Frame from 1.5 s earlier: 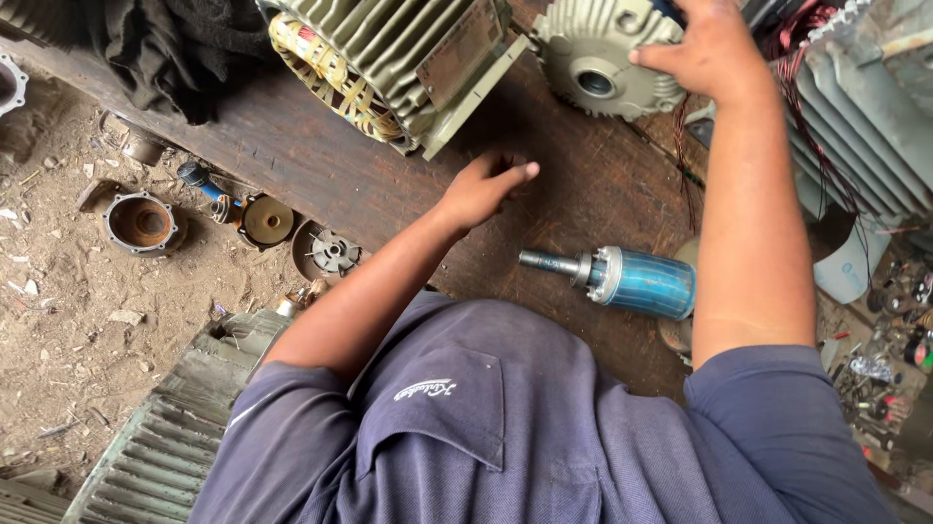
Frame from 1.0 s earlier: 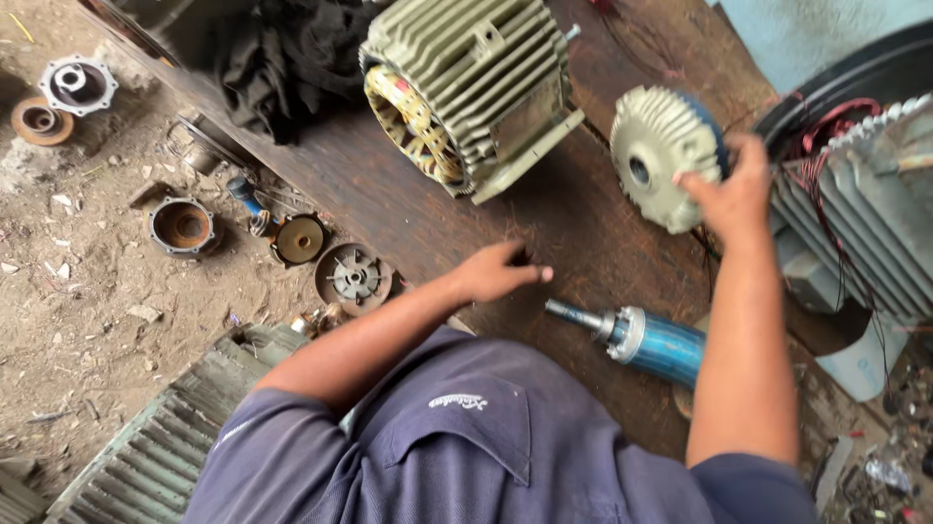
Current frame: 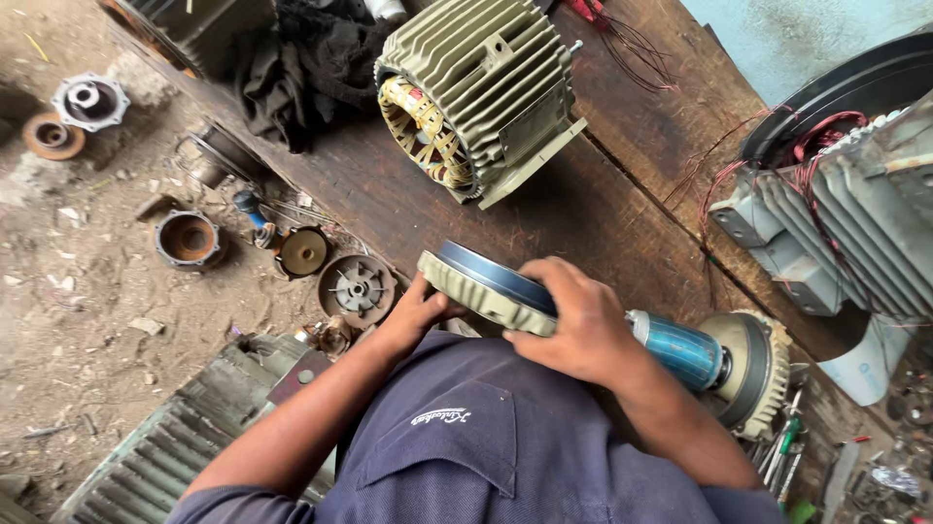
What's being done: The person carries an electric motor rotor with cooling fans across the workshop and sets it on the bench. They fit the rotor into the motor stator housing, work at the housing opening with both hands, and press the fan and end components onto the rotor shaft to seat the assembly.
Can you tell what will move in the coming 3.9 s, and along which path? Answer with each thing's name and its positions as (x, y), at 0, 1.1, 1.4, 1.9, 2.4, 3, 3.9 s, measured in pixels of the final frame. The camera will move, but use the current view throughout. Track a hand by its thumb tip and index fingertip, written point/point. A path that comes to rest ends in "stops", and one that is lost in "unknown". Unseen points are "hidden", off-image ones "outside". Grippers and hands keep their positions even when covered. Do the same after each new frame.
round finned motor end cover: (490, 290) (670, 391) (615, 357) (411, 328) (319, 240) (320, 205) (370, 175)
pale green ribbed stator housing: (478, 95) (478, 95) (478, 95) (478, 95) (476, 107) (471, 113) (557, 168)
left hand: (444, 297)/(450, 262) (606, 337)/(593, 298) (541, 309)/(530, 291) (333, 339)/(356, 324) (282, 263)/(262, 251) (283, 236)/(264, 223) (333, 204)/(324, 193)
right hand: (510, 331)/(524, 274) (655, 436)/(713, 395) (619, 397)/(654, 343) (418, 393)/(385, 380) (414, 83)/(412, 8) (411, 71)/(422, 11) (562, 102)/(595, 92)

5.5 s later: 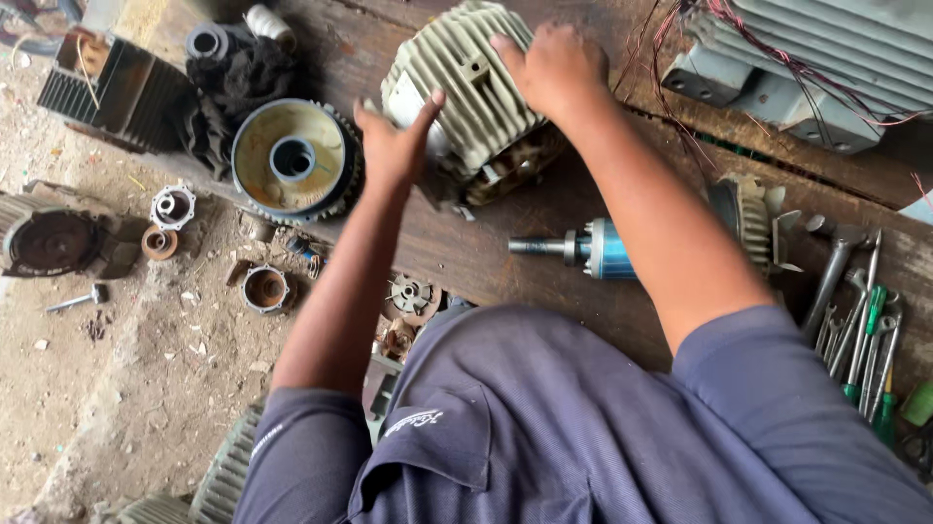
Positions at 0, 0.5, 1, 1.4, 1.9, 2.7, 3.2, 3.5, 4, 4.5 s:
small steel bolt: hidden (547, 168) (560, 172) (564, 168) (569, 169) (568, 167) (554, 166) (554, 166) (560, 170) (566, 172)
left hand: (440, 100)/(354, 100) (348, 143)/(369, 153) (427, 203)/(442, 211) (431, 201)/(436, 209) (439, 200)/(449, 209) (434, 199)/(448, 206) (425, 195)/(439, 202) (432, 199)/(438, 208) stops
right hand: (493, 39)/(546, 47) (559, 147)/(575, 161) (561, 185)/(560, 191) (565, 183)/(567, 186) (575, 178)/(577, 179) (569, 179)/(571, 184) (555, 177)/(557, 183) (551, 177)/(556, 183) (551, 178)/(564, 183) (562, 182)/(565, 187)

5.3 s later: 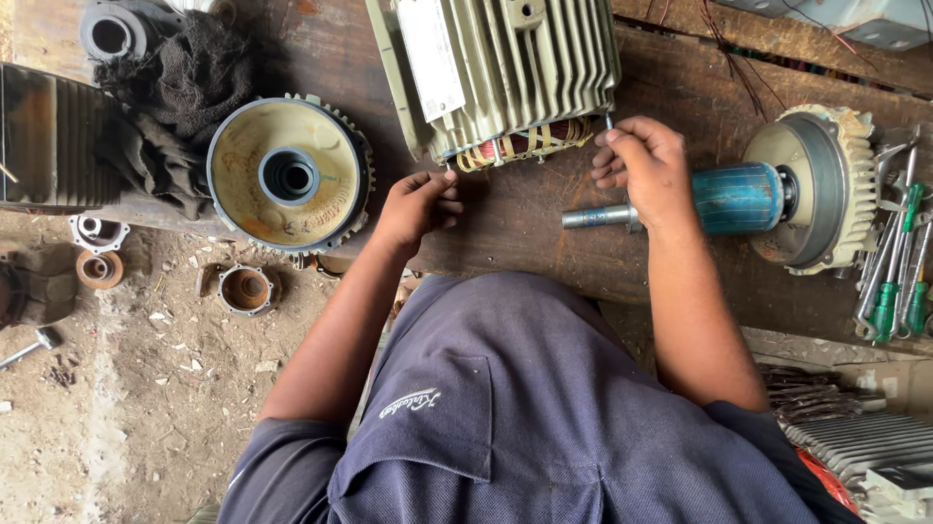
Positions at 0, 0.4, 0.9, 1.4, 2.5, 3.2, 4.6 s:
small steel bolt: (609, 124) (611, 122) (599, 121) (587, 120) (603, 127) (596, 123) (585, 122)
right hand: (614, 134)/(605, 139) (609, 135)/(610, 138) (598, 135)/(596, 137) (593, 133)/(583, 142) (607, 143)/(603, 148) (602, 137)/(598, 142) (592, 134)/(587, 139)

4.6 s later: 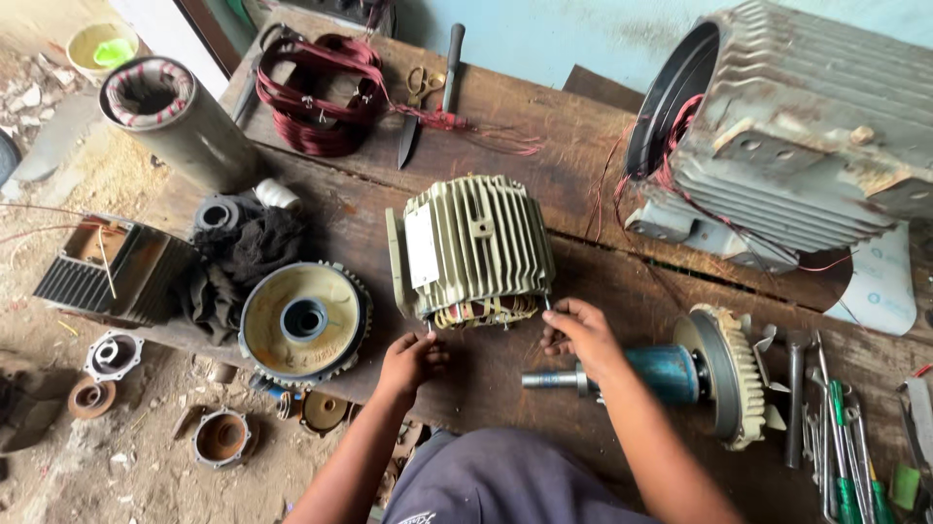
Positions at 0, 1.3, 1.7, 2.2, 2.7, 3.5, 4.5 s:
right hand: (552, 313)/(549, 318) (550, 312)/(550, 317) (548, 312)/(549, 317) (544, 315)/(544, 319) (552, 310)/(551, 316) (513, 359)/(509, 336) (503, 322)/(512, 317)

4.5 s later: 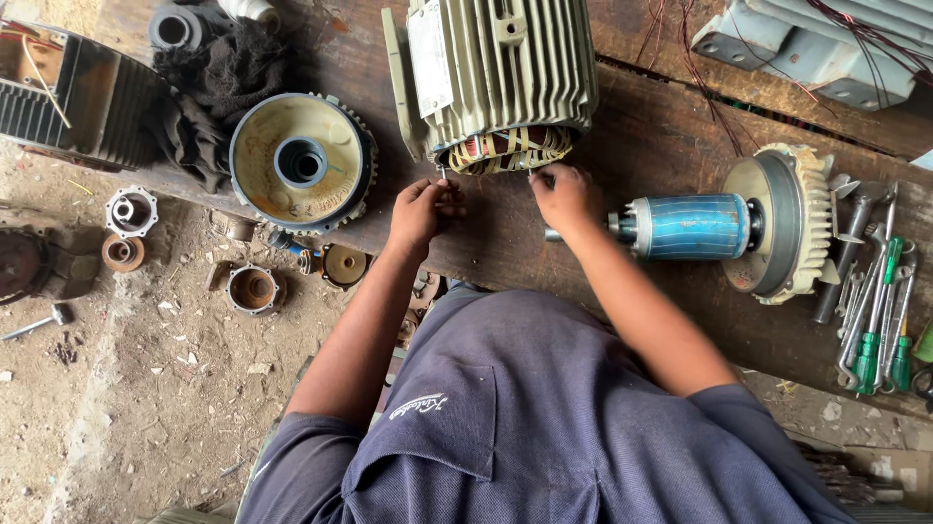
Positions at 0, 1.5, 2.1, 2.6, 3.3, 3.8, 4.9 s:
left hand: (448, 179)/(451, 189) (454, 179)/(448, 170) (448, 179)/(448, 173) (457, 185)/(446, 172) (450, 190)/(442, 175) (451, 190)/(438, 177) (479, 164)/(469, 178)

